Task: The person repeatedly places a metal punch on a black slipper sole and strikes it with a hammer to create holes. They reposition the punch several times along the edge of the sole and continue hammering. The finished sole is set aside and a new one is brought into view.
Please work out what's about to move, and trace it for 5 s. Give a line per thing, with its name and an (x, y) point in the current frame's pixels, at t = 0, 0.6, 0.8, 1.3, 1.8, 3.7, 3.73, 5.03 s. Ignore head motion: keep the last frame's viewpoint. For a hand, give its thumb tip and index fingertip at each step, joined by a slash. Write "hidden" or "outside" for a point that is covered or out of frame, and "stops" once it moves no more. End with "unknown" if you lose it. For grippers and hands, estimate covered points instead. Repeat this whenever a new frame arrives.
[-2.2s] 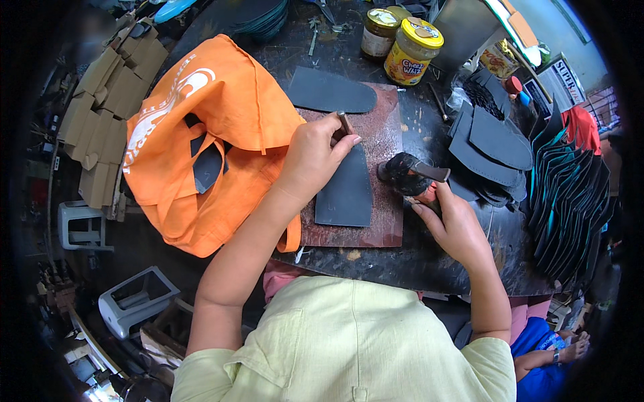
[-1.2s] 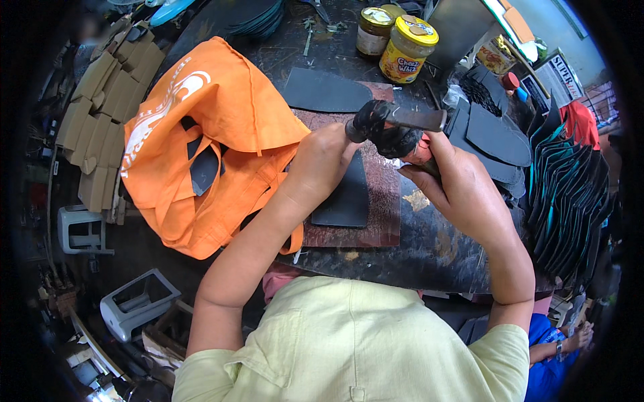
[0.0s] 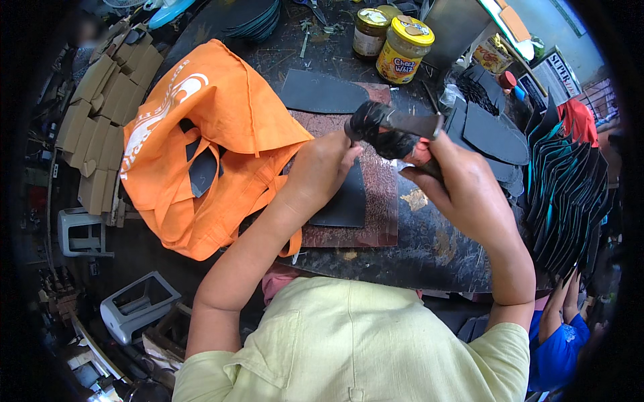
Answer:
hammer with black-wrapped head: (402, 136) (434, 130) (431, 129) (417, 140) (398, 160) (424, 179) (402, 187) (442, 213)
metal punch: hidden (350, 138) (357, 146) (359, 152) hidden (360, 180) (358, 177) (291, 78)
black slipper sole piece: (345, 191) (345, 191) (345, 191) (345, 191) (345, 191) (345, 191) (345, 191) (493, 142)
left hand: (360, 151)/(348, 145) (357, 157)/(347, 152) (361, 159)/(350, 154) (362, 163)/(351, 158) (363, 173)/(353, 164) (360, 194)/(356, 185) (359, 193)/(356, 184) (302, 88)/(291, 89)
right hand: (415, 182)/(422, 142) (425, 183)/(445, 140) (410, 185)/(432, 146) (408, 196)/(424, 162) (414, 199)/(421, 165) (422, 225)/(436, 186) (423, 223)/(437, 192) (503, 168)/(526, 145)

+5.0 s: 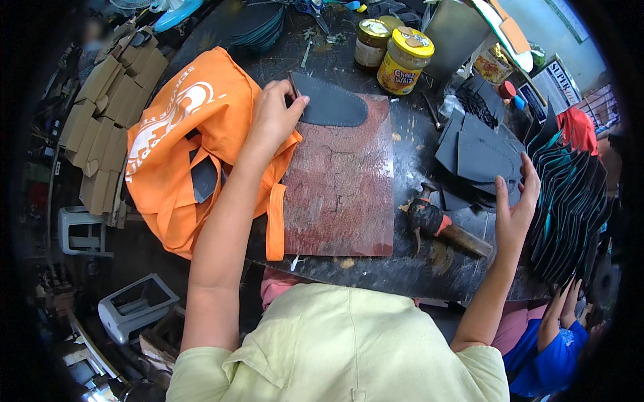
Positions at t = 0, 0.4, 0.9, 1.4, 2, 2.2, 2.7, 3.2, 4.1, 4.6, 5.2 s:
hammer with black-wrapped head: (439, 223) (433, 220) (413, 191) (434, 172) (426, 148) (480, 145) (462, 146) (426, 153) (480, 159) (443, 169) (401, 196)
metal punch: (294, 87) (335, 130) (347, 145) (345, 144) (342, 148) (349, 151) (352, 157) (356, 163) (355, 171) (357, 177) hidden
black slipper sole piece: (490, 153) (491, 169) stops
black slipper sole piece: (326, 103) (333, 184) (337, 198) stops
left hand: (304, 98)/(293, 98) (339, 150)/(328, 147) (353, 156)/(348, 154) (353, 159)/(344, 155) (355, 163)/(343, 159) (358, 166)/(347, 160) (358, 171)/(348, 164) (360, 176)/(350, 170) (361, 184)/(350, 178) (362, 190)/(352, 183) (363, 197)/(350, 190)
right hand: (500, 178)/(523, 155) (439, 241)/(453, 219) (421, 225)/(426, 198) (433, 216)/(443, 183) (424, 204)/(438, 156) (419, 203)/(440, 161) (414, 201)/(436, 163) (416, 208)/(433, 168) (427, 216)/(455, 163) (421, 226)/(445, 180) (421, 236)/(427, 204)

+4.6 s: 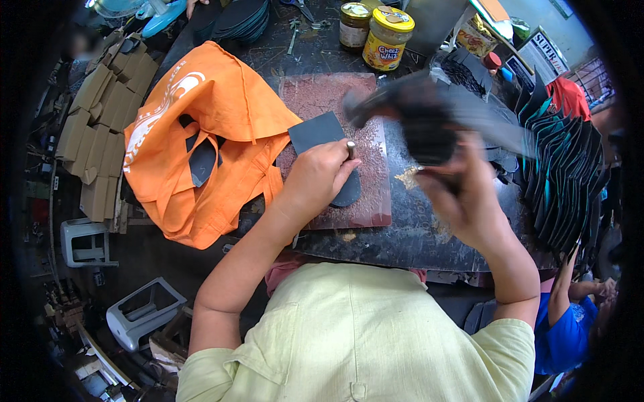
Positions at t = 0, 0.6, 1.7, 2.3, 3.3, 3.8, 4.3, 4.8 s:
hammer with black-wrapped head: (431, 123) (394, 157) (416, 171) (398, 168) (457, 121) (496, 106) (440, 116) (430, 121)
metal punch: (351, 150) hidden (316, 120) (295, 96) (355, 136) (347, 130) (346, 134) (345, 137)
black slipper sole piece: (328, 158) (328, 158) (332, 165) (322, 134) (312, 127) stops
left hand: (357, 162)/(347, 156) (358, 168)/(345, 163) (334, 139)/(322, 131) (305, 102)/(294, 102) (356, 144)/(350, 137) (357, 144)/(345, 140) (356, 147)/(345, 147) (356, 151)/(345, 149)
right hand: (417, 183)/(434, 134) (419, 197)/(420, 163) (425, 208)/(432, 173) (409, 201)/(415, 170) (427, 175)/(442, 127) (451, 167)/(468, 113) (434, 171)/(451, 123) (432, 172)/(445, 126)

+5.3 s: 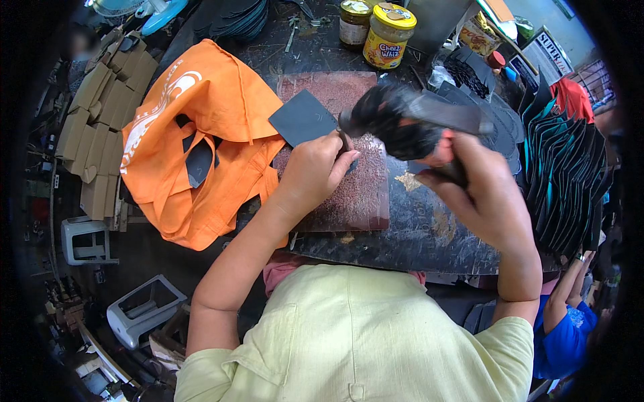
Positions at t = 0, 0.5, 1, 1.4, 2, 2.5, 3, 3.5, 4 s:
hammer with black-wrapped head: (415, 129) (409, 141) (391, 149) (466, 121) (563, 121) (444, 140) (392, 196) (445, 221) (453, 217)
metal punch: (343, 141) (340, 142) (343, 147) (345, 152) (337, 148) (347, 162) (333, 165) (295, 116) (336, 139)
black slipper sole piece: (491, 136) (491, 136) (491, 136) (491, 136) (491, 136) (491, 136) (491, 136) (491, 136) (458, 137)
black slipper sole piece: (309, 127) (309, 127) (309, 127) (309, 127) (309, 127) (309, 127) (309, 127) (322, 138) (313, 138)
stack of black sole pieces: (483, 136) (483, 136) (483, 136) (483, 136) (483, 136) (483, 136) (483, 136) (483, 136) (482, 114)
left hand: (355, 156)/(339, 156) (352, 158)/(339, 154) (351, 163)/(341, 157) (352, 165)/(343, 159) (344, 163)/(335, 161) (348, 175)/(339, 166) (337, 167)/(336, 165) (317, 131)/(312, 132) (335, 156)/(327, 153)
right hand: (429, 182)/(438, 137) (429, 190)/(434, 145) (419, 189)/(420, 149) (426, 185)/(447, 133) (494, 179)/(521, 106) (413, 197)/(427, 166) (402, 225)/(406, 195) (452, 236)/(461, 210) (432, 183)/(437, 137)

